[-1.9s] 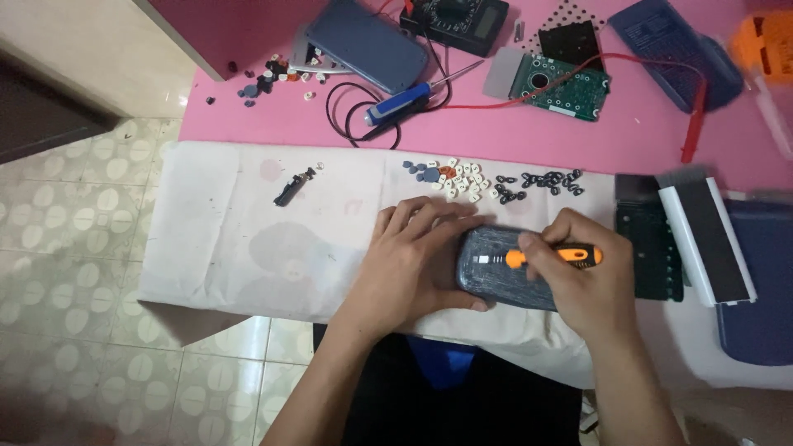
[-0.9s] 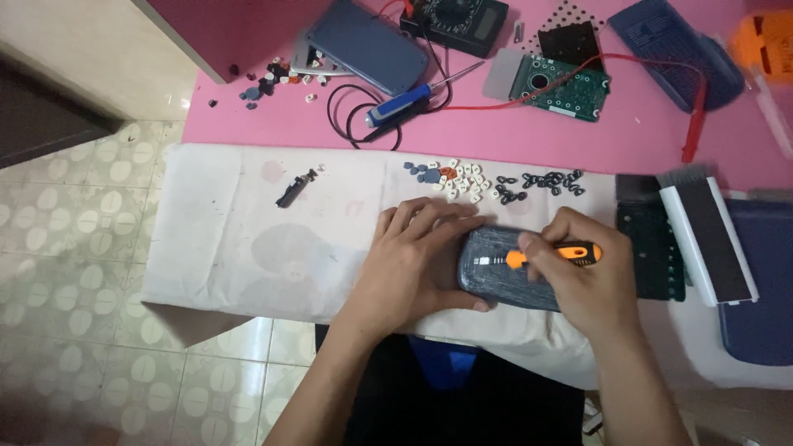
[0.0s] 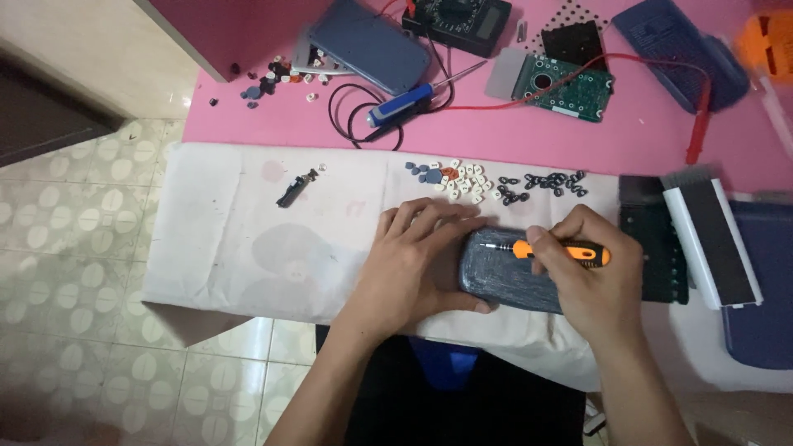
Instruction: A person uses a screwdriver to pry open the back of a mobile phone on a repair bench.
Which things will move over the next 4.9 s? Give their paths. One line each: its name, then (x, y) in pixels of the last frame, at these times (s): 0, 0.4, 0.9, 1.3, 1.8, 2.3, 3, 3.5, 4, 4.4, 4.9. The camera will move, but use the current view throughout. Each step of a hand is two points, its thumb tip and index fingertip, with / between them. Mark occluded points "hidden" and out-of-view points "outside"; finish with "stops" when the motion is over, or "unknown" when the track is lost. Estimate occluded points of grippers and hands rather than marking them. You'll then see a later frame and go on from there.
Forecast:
orange and black screwdriver: (546, 250) (541, 262) (542, 255) (536, 255) (548, 245) (534, 258) (539, 251) (534, 259) stops
right hand: (531, 229)/(550, 257) (523, 243)/(544, 269) (526, 235)/(544, 262) (520, 236)/(538, 263) (534, 222)/(554, 252) (521, 236)/(537, 265) (526, 229)/(540, 260) (519, 239)/(535, 267) (517, 242)/(539, 268) (523, 235)/(536, 263) (519, 241)/(532, 268)

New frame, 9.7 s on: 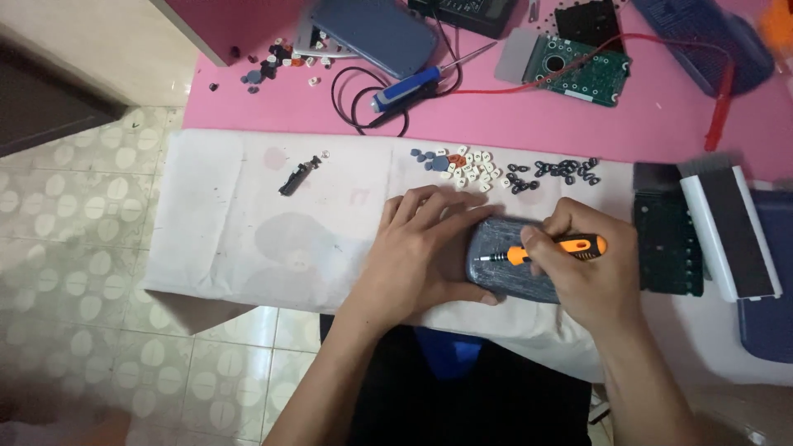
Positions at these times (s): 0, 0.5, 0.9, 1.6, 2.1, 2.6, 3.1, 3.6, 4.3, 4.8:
right hand: (526, 230)/(544, 257) (524, 238)/(543, 265) (520, 241)/(553, 265) (520, 245)/(552, 266) (523, 238)/(544, 266) (521, 242)/(547, 268) (523, 240)/(545, 270) (520, 243)/(539, 273) (522, 241)/(541, 269) (523, 241)/(545, 269)

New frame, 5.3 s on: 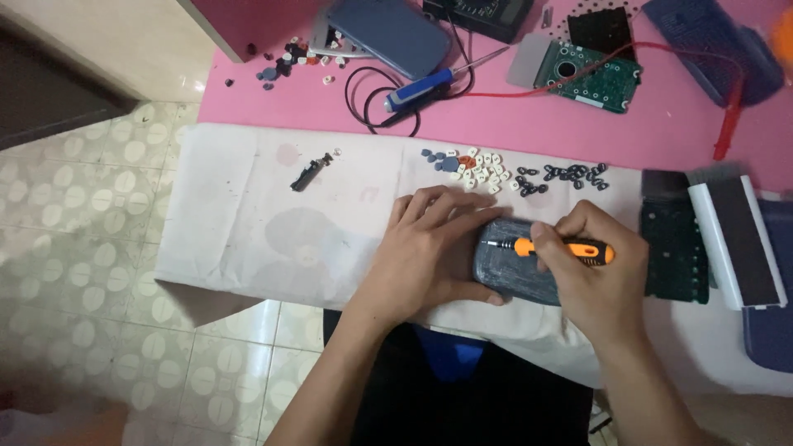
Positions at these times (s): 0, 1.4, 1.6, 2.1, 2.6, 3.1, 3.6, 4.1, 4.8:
orange and black screwdriver: (549, 249) (586, 246) (582, 244) (579, 246) (580, 243) (591, 242) (599, 320) (566, 350) (578, 315)
scratched blue-gray plastic cover: (549, 264) (552, 265) (553, 263) (554, 265) (554, 263) (553, 262) (564, 276) (558, 268) (559, 260)
left hand: (504, 306)/(509, 213) (506, 304)/(515, 210) (508, 303)/(516, 209) (508, 302)/(515, 211) (508, 300)/(516, 207) (509, 300)/(516, 207) (512, 322)/(512, 223) (539, 348)/(492, 242) (538, 329)/(489, 243)
right hand: (539, 225)/(551, 257) (566, 224)/(588, 252) (563, 225)/(587, 251) (563, 222)/(581, 253) (564, 220)/(579, 249) (569, 225)/(589, 238) (576, 321)/(596, 313) (545, 345)/(553, 324) (556, 303)/(568, 293)

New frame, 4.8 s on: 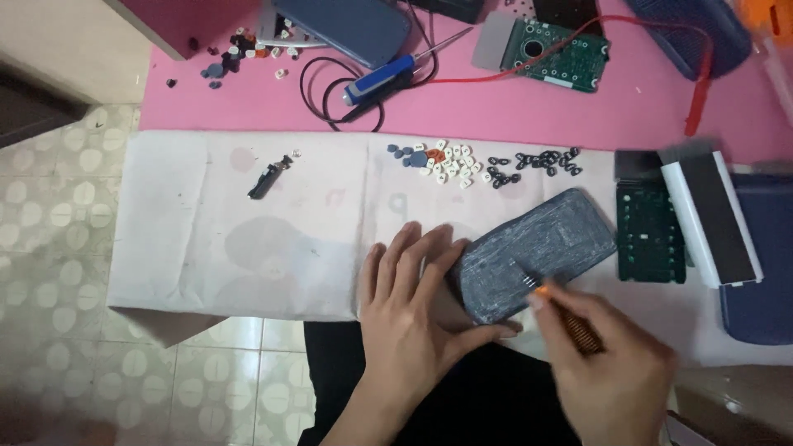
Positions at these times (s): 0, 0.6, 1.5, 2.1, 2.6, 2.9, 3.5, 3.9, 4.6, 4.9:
orange and black screwdriver: (558, 310) (518, 329) (525, 314) (515, 322) (523, 311) (542, 311) (664, 299) (572, 257) (548, 301) (547, 302)
left hand: (517, 330)/(462, 243) (506, 320)/(460, 246) (510, 322)/(459, 248) (507, 324)/(460, 253) (509, 321)/(457, 256) (519, 328)/(450, 259) (514, 334)/(464, 243) (527, 352)/(458, 250) (520, 336)/(461, 260) (519, 332)/(458, 257)
right hand: (535, 300)/(547, 288) (495, 318)/(504, 304) (502, 305)/(513, 294) (495, 316)/(503, 302) (505, 306)/(514, 292) (520, 307)/(528, 287) (641, 284)/(668, 292) (535, 244)/(558, 247) (515, 278)/(543, 298) (513, 275)/(541, 301)

